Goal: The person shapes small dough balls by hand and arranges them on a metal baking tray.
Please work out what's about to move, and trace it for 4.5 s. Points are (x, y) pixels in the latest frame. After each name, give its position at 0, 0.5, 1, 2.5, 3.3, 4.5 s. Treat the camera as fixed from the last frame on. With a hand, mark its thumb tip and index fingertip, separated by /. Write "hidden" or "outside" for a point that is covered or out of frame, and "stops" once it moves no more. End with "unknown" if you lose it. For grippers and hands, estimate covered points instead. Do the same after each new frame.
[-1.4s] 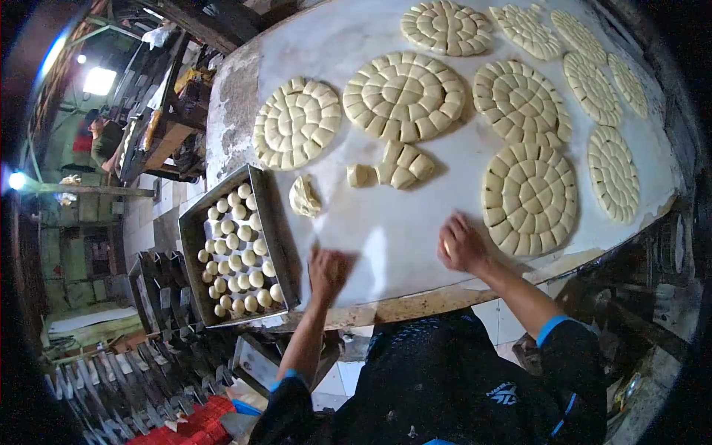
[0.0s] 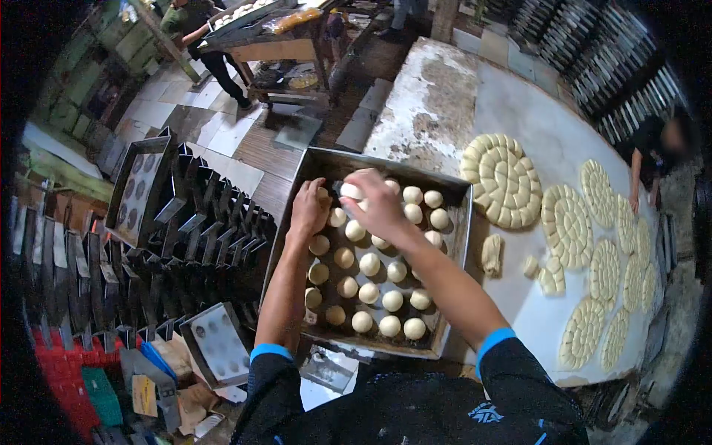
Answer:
small dough ball: (352, 191) (536, 303) (546, 347) hidden hidden (539, 340)
left hand: (326, 200)/(320, 179) (523, 295)/(528, 279) (557, 276)/(548, 271) (515, 346)/(516, 338) (514, 300)/(514, 295) (523, 342)/(520, 339)
right hand: (352, 206)/(357, 188) (534, 298)/(534, 299) (546, 342)/(549, 341) (528, 345)/(532, 342) (552, 312)/(555, 311) (538, 331)/(540, 335)

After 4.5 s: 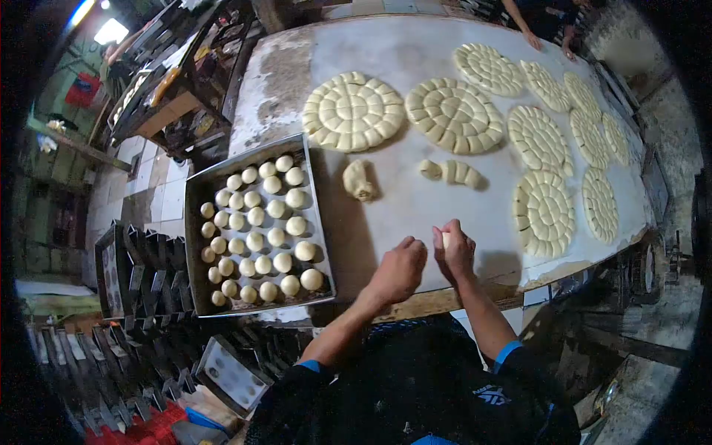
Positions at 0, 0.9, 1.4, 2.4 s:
left hand: (411, 248)/(408, 246) (401, 266)/(398, 262) (368, 301)/(377, 280) (242, 387)/(253, 390)
right hand: (436, 230)/(447, 233) (469, 252)/(470, 247) (470, 242)/(471, 241) (301, 164)/(302, 158)

